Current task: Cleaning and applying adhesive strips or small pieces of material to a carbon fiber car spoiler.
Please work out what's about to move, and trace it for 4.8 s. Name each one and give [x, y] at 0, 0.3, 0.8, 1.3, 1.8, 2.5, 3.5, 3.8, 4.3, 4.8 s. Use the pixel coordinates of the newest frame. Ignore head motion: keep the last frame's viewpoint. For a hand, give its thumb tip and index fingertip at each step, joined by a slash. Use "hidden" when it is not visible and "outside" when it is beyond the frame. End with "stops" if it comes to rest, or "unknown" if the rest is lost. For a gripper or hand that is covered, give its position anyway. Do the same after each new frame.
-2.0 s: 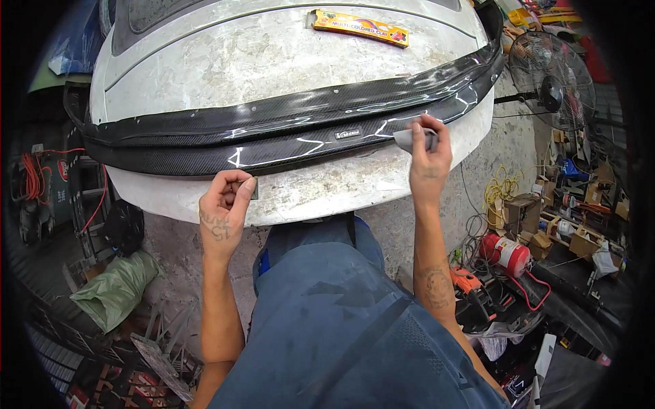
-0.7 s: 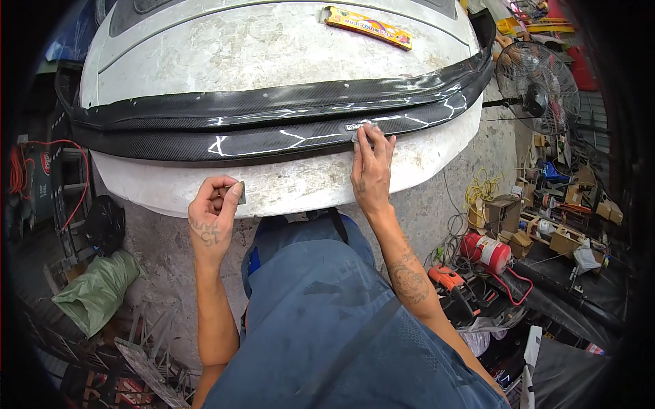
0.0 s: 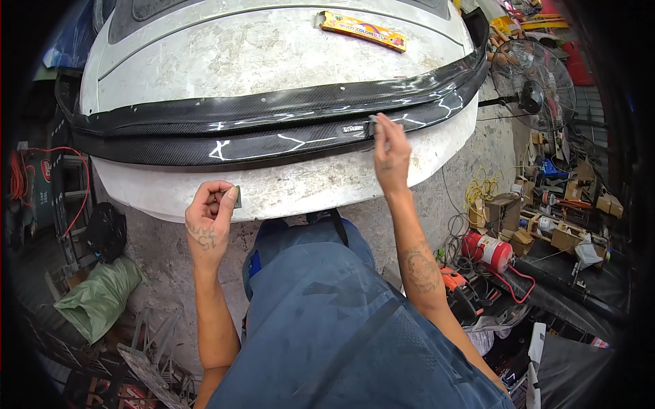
small gray cloth: [374, 126] [348, 132] [323, 188] [329, 174] stops
small green and yellow sandpaper piece: [236, 196] [237, 198] [263, 186] [326, 194] [320, 191] [332, 193] [320, 202] [327, 202] [331, 187] [334, 144]
left hand: [233, 191]/[232, 190] [233, 191]/[232, 190] [263, 179]/[261, 178] [327, 190]/[322, 188] [317, 186]/[312, 185] [331, 188]/[327, 186] [316, 206]/[314, 197] [326, 206]/[323, 199] [332, 191]/[334, 183] [323, 150]/[337, 134]
right hand: [382, 128]/[379, 117] [346, 141]/[345, 125] [345, 187]/[341, 175] [374, 214]/[367, 205] [554, 284]/[550, 286] [526, 228]/[491, 218] [327, 204]/[321, 200] [333, 207]/[329, 199] [341, 194]/[340, 183] [372, 134]/[356, 150]

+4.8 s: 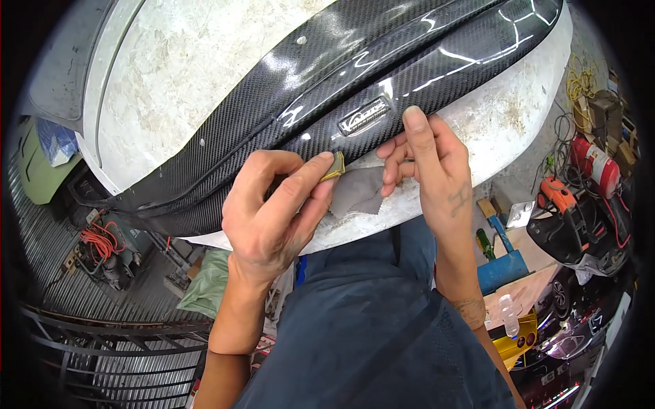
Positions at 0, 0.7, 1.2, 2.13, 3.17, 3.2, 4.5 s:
small green and yellow sandpaper piece: [335, 167] [349, 159] [352, 153] [375, 139] [377, 133] [369, 138] [366, 139]
left hand: [323, 177]/[328, 152] [333, 178]/[350, 145] [342, 164]/[358, 139] [349, 152]/[375, 130] [355, 145]/[382, 123] [353, 145]/[379, 124] [350, 148]/[369, 134]
right hand: [410, 109]/[393, 135] [385, 87]/[389, 126] [387, 86]/[383, 129] [424, 66]/[388, 113] [429, 65]/[389, 125] [430, 65]/[390, 125] [421, 67]/[386, 111]

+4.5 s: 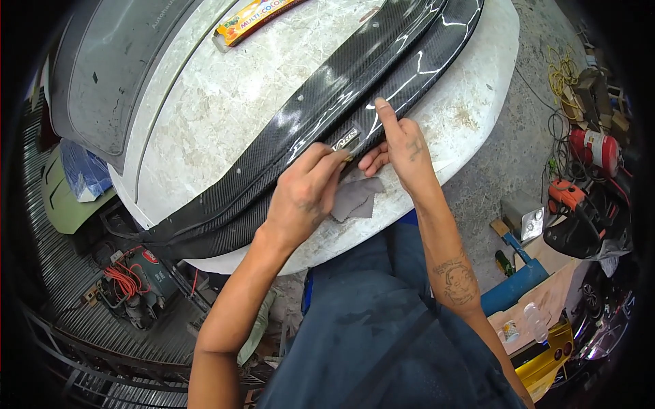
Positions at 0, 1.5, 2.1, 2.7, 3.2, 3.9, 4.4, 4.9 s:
small green and yellow sandpaper piece: [348, 156] [352, 158] [309, 170] [334, 154] [350, 143] [349, 131] [351, 138] [333, 152]
left hand: [339, 165]/[349, 152] [347, 162]/[355, 150] [304, 178]/[305, 168] [341, 154]/[337, 151] [352, 134]/[348, 139] [349, 127]/[350, 136] [350, 133]/[352, 140] [333, 143]/[329, 148]
right hand: [378, 100]/[364, 138] [379, 99]/[369, 142] [380, 97]/[363, 139] [378, 101]/[362, 147] [375, 116]/[362, 155] [371, 121]/[364, 153] [370, 122]/[369, 153] [370, 123]/[361, 157]

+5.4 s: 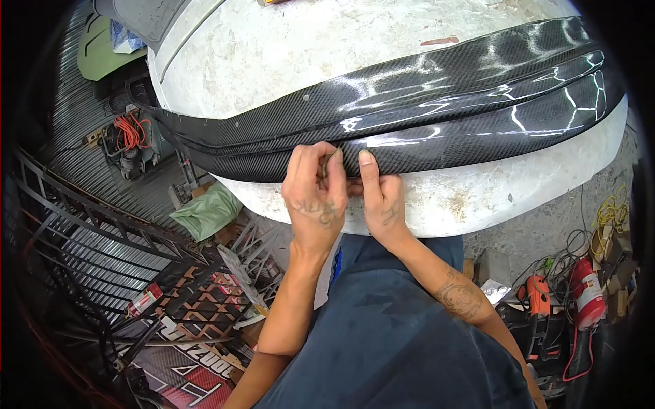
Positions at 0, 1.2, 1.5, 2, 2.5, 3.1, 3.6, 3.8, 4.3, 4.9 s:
small green and yellow sandpaper piece: [330, 160] [329, 161] [332, 171] [297, 178] [299, 196] [304, 188] [351, 222] [349, 223] [365, 227] [362, 233]
left hand: [335, 159]/[333, 156] [333, 161]/[333, 156] [336, 165]/[334, 161] [294, 182]/[291, 176] [297, 201]/[292, 192] [311, 196]/[302, 190] [354, 226]/[351, 218] [350, 230]/[351, 218] [365, 242]/[350, 233] [346, 234]/[349, 220]
right hand: [361, 157]/[350, 180] [360, 158]/[353, 187] [360, 160]/[352, 188] [363, 153]/[340, 179] [347, 148]/[345, 162] [381, 198]/[385, 192] [370, 227]/[361, 208] [362, 230]/[359, 218] [372, 216]/[369, 212] [370, 226]/[370, 220]

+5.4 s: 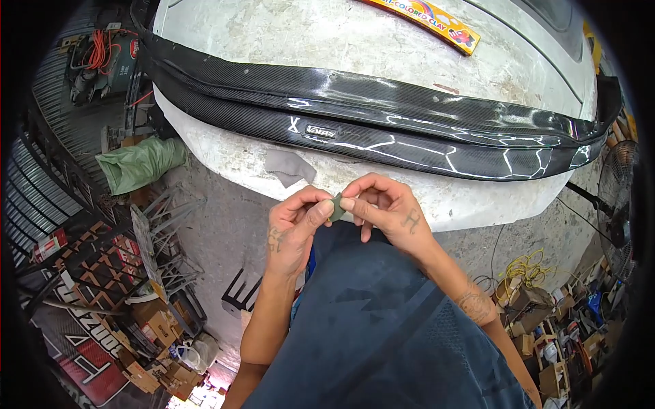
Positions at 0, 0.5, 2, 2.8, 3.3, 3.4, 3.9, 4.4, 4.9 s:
small green and yellow sandpaper piece: [337, 207] [338, 199] [326, 173] [336, 143] stops
left hand: [327, 207]/[332, 199] [332, 201]/[329, 189] [327, 171]/[327, 167] [332, 152]/[330, 138] [337, 155]/[332, 146] [337, 155]/[333, 146] [340, 153]/[336, 146] stops
right hand: [346, 204]/[342, 198] [344, 213]/[340, 195] [350, 193]/[363, 176] [369, 143]/[337, 163] [366, 143]/[339, 156] stops

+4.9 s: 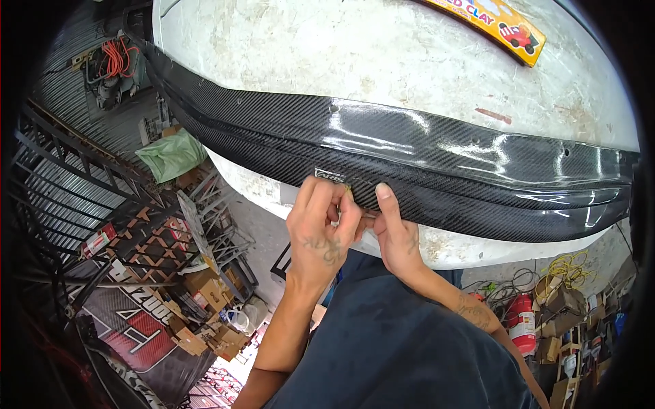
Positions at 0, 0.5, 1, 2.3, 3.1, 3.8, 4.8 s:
small gray cloth: [289, 194] [289, 194] [289, 194] [289, 194] [289, 194] [363, 173] [279, 189]
small green and yellow sandpaper piece: [347, 189] [328, 185] [350, 179] [340, 181] [245, 205] [219, 190] [216, 218]
left hand: [351, 194]/[346, 190] [330, 193]/[323, 183] [349, 188]/[347, 179] [334, 189]/[338, 181] [244, 209]/[241, 204] [216, 195]/[215, 190] [215, 220]/[213, 216]
right hand: [385, 184]/[360, 187] [384, 182]/[352, 187] [388, 180]/[360, 191] [390, 179]/[353, 187] [363, 209]/[350, 207] [368, 194]/[380, 180] [329, 236]/[324, 229]

